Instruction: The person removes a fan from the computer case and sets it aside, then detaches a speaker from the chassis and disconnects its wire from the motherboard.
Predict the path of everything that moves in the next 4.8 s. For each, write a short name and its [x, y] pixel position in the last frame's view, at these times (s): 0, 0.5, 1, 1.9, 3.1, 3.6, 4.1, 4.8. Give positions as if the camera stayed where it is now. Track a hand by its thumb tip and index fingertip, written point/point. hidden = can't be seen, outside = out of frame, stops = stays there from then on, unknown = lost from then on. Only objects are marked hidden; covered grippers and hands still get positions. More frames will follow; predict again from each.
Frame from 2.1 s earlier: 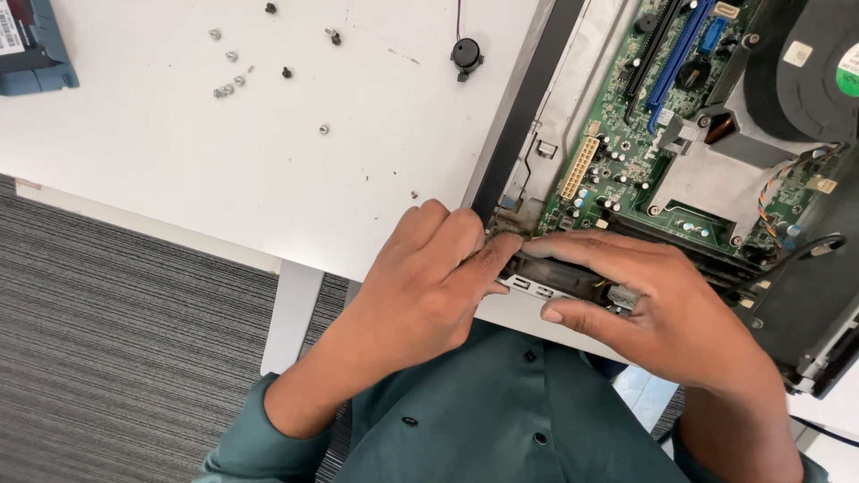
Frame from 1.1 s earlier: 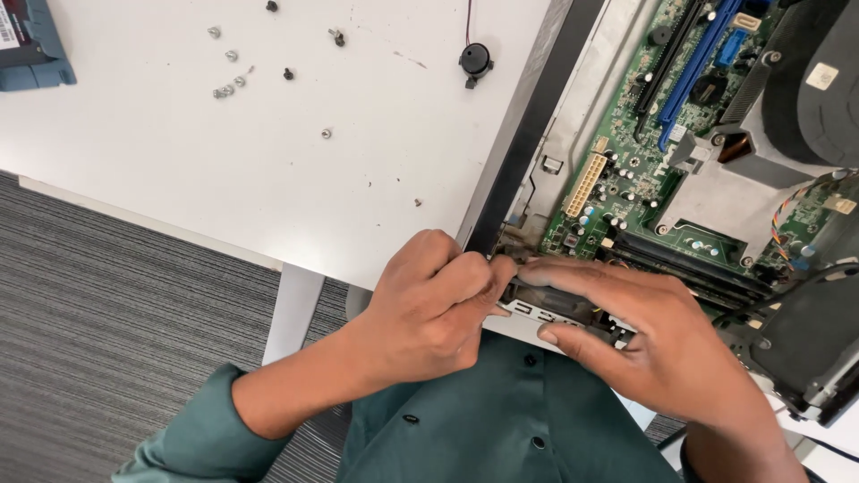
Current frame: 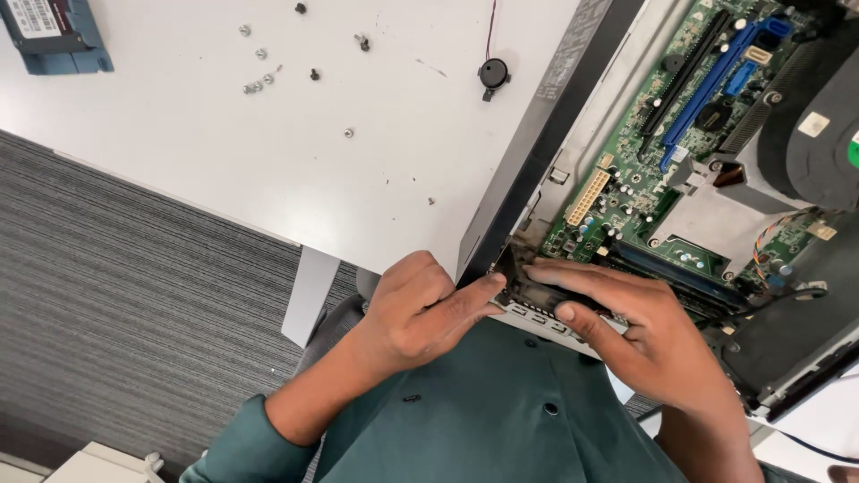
black square cooling fan: [544, 291] [546, 290] [541, 291] [545, 286] [548, 283] [560, 265] [571, 255] [565, 259]
left hand: [497, 307]/[499, 279] [498, 304]/[497, 284] [503, 307]/[481, 319] [503, 302]/[471, 324] [501, 305]/[484, 276] [500, 304]/[483, 273] [512, 312]/[478, 301] [493, 302]/[478, 297]
right hand: [556, 311]/[539, 271] [562, 303]/[543, 268] [557, 304]/[534, 269] [570, 300]/[548, 264] [583, 321]/[575, 274] [595, 309]/[605, 266] [612, 285]/[632, 246] [633, 269]/[641, 232]

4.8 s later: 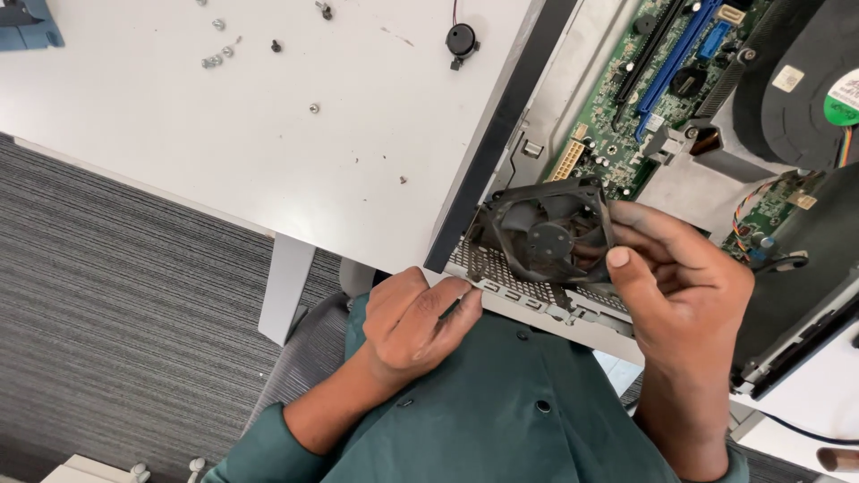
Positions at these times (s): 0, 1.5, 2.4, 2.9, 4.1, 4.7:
black square cooling fan: [549, 237] [550, 240] [552, 243] [546, 241] [534, 246] [532, 250]
left hand: [477, 284]/[460, 279] [480, 288]/[460, 291] [488, 283]/[467, 269] [487, 285]/[468, 268] [474, 285]/[469, 296] [485, 284]/[465, 308]
right hand: [617, 246]/[626, 207] [615, 252]/[626, 211] [611, 258]/[629, 214] [604, 261]/[620, 218] [576, 272]/[598, 233] [575, 276]/[592, 239]

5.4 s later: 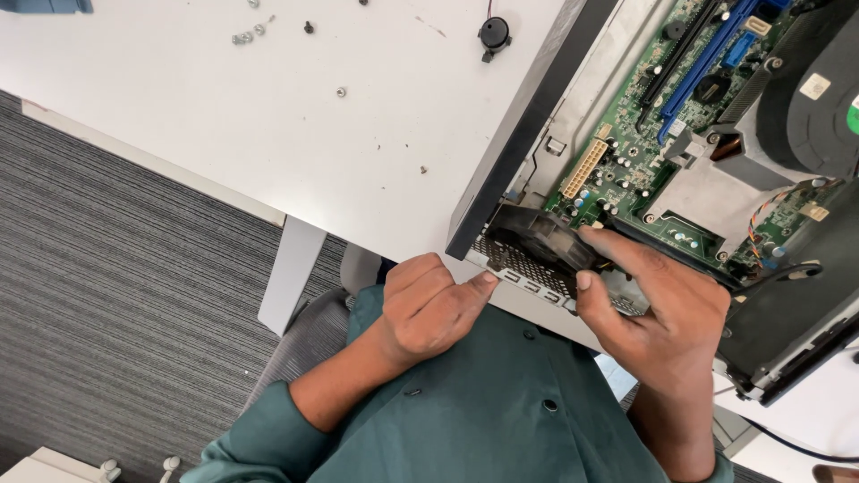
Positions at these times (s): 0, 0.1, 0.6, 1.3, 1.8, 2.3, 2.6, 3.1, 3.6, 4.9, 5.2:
black square cooling fan: [544, 240] [542, 241] [543, 241] [538, 248] [537, 248] [529, 247] [532, 245] [533, 247] [535, 244] [561, 252] [550, 254]
left hand: [497, 269]/[473, 290] [496, 267]/[478, 284] [493, 275]/[483, 276] [492, 279]/[465, 272] [484, 275]/[480, 280] [489, 276]/[477, 277] [488, 279]/[473, 276] [476, 281]/[471, 271] [467, 281]/[490, 253] [494, 282]/[484, 269] [487, 270]/[491, 248]

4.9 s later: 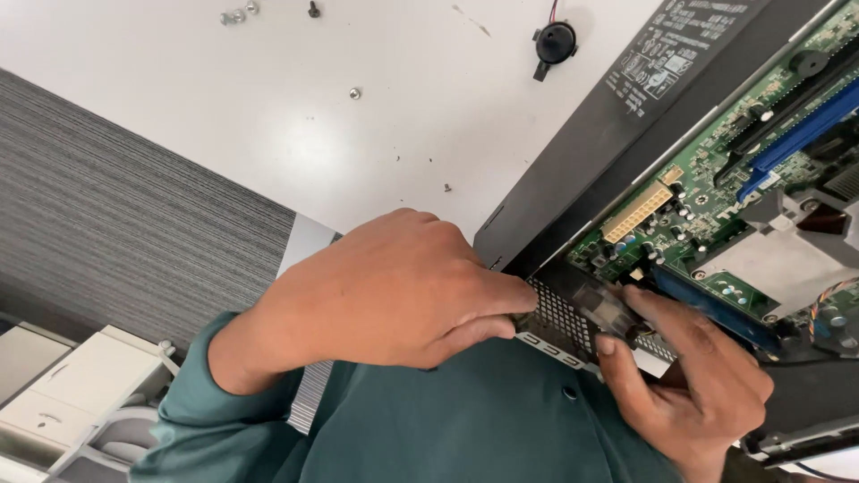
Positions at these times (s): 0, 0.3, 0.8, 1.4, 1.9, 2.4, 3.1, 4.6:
black square cooling fan: [591, 298] [578, 300] [586, 295] [575, 302] stops
left hand: [512, 333]/[504, 312] [508, 323]/[517, 297] [502, 334]/[508, 299] [493, 305]/[509, 292] [503, 307]/[510, 299] [515, 308]/[517, 300] [521, 310]/[524, 294] [517, 310]/[528, 292]
right hand: [606, 317]/[644, 286] [594, 323]/[627, 286] [589, 335]/[623, 296] [584, 347]/[598, 290] [586, 348]/[599, 298] stops

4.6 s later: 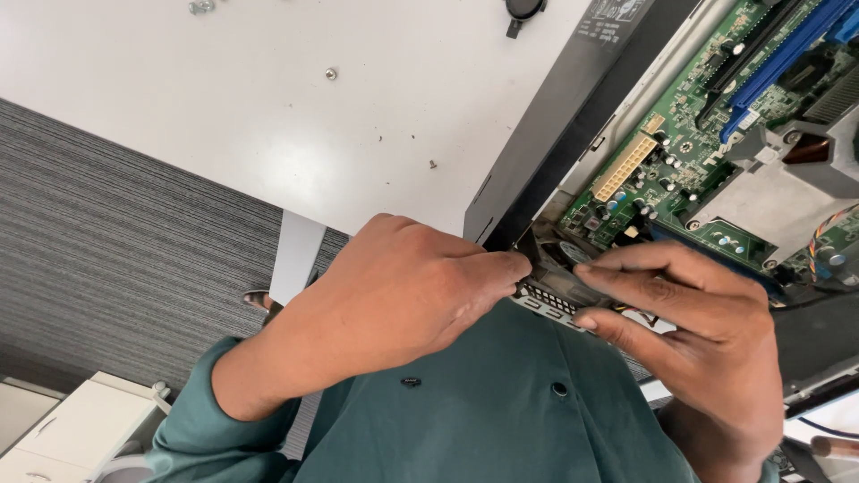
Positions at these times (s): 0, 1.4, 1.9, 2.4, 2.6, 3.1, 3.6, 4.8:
left hand: [506, 291]/[516, 271] [510, 313]/[522, 256] [511, 301]/[521, 257] [508, 299]/[525, 257] [505, 296]/[521, 263] [486, 290]/[513, 271] [467, 278]/[492, 265] [503, 292]/[519, 273]

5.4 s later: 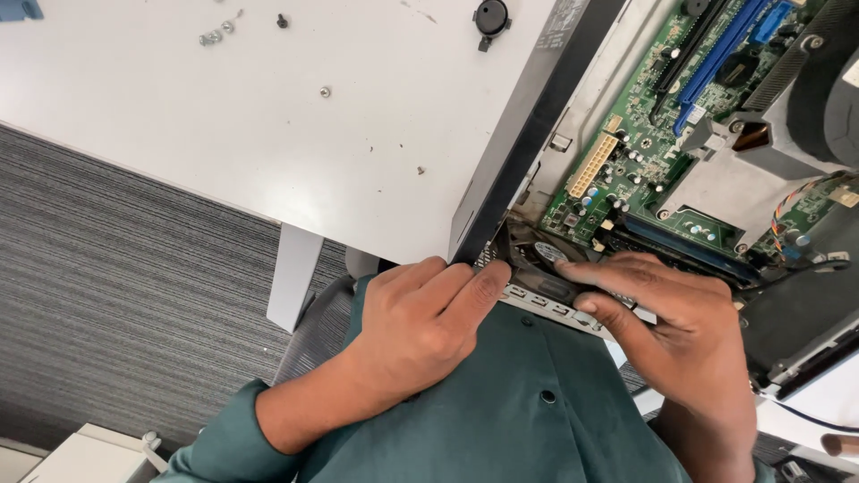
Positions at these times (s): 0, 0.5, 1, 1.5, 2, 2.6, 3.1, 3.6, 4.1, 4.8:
black square cooling fan: [544, 268] [549, 267] [583, 280] [586, 281] [599, 284] [599, 278] [597, 280] [615, 286] [713, 273] outside
left hand: [475, 287]/[501, 262] [504, 300]/[511, 262] [527, 290]/[528, 282] [556, 276]/[548, 255] [555, 277]/[548, 262] [558, 325]/[570, 262] [576, 343]/[566, 264] [606, 297]/[587, 268] [696, 326]/[675, 241] outside/[349, 43]
right hand: [579, 302]/[575, 263] [589, 297]/[587, 264] [643, 308]/[637, 265] [607, 328]/[609, 269] [655, 318]/[656, 278] [643, 311]/[645, 268] [632, 323]/[655, 291] [642, 318]/[650, 278] outside [725, 272]/[762, 238]

